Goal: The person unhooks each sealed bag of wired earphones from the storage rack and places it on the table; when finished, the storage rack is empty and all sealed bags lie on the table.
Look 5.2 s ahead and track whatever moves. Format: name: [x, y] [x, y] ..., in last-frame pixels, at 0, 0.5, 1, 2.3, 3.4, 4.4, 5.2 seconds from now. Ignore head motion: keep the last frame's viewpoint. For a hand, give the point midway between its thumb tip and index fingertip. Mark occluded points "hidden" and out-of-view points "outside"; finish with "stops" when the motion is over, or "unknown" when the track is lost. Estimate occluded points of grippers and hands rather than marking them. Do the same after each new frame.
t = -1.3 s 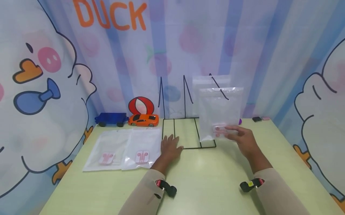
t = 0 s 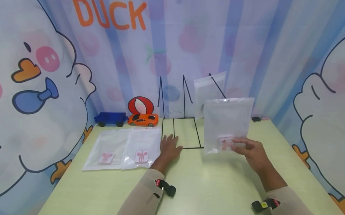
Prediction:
sealed bag with pink earphones: [227, 125] [229, 131] [228, 138] [237, 146] [228, 146] stops
right hand: [227, 142] [230, 145] [235, 144] [240, 149] [243, 142] [220, 119] [214, 112]

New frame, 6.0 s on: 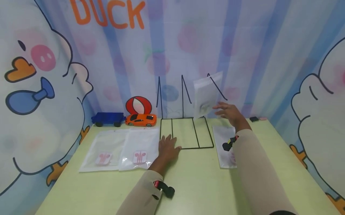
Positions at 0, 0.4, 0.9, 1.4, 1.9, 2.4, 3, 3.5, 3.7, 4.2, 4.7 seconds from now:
sealed bag with black earphones: [207, 96] [207, 95] [207, 96] [205, 97] [208, 96] [207, 96] [207, 98] [211, 103] [212, 105] [216, 110] [218, 114]
right hand: [210, 110] [210, 108] [209, 107] [208, 112] [204, 113] [202, 112] [203, 114] [209, 118] [210, 119] [215, 123] [217, 127]

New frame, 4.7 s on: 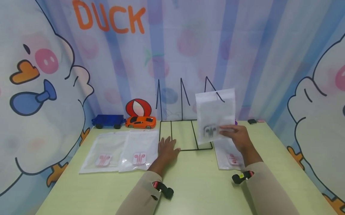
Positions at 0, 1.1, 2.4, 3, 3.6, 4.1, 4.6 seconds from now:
sealed bag with black earphones: [216, 116] [225, 125] [239, 133] [256, 139] [260, 145] [264, 148] [267, 149]
right hand: [216, 128] [226, 138] [239, 145] [254, 150] [261, 151] [267, 151] [269, 151]

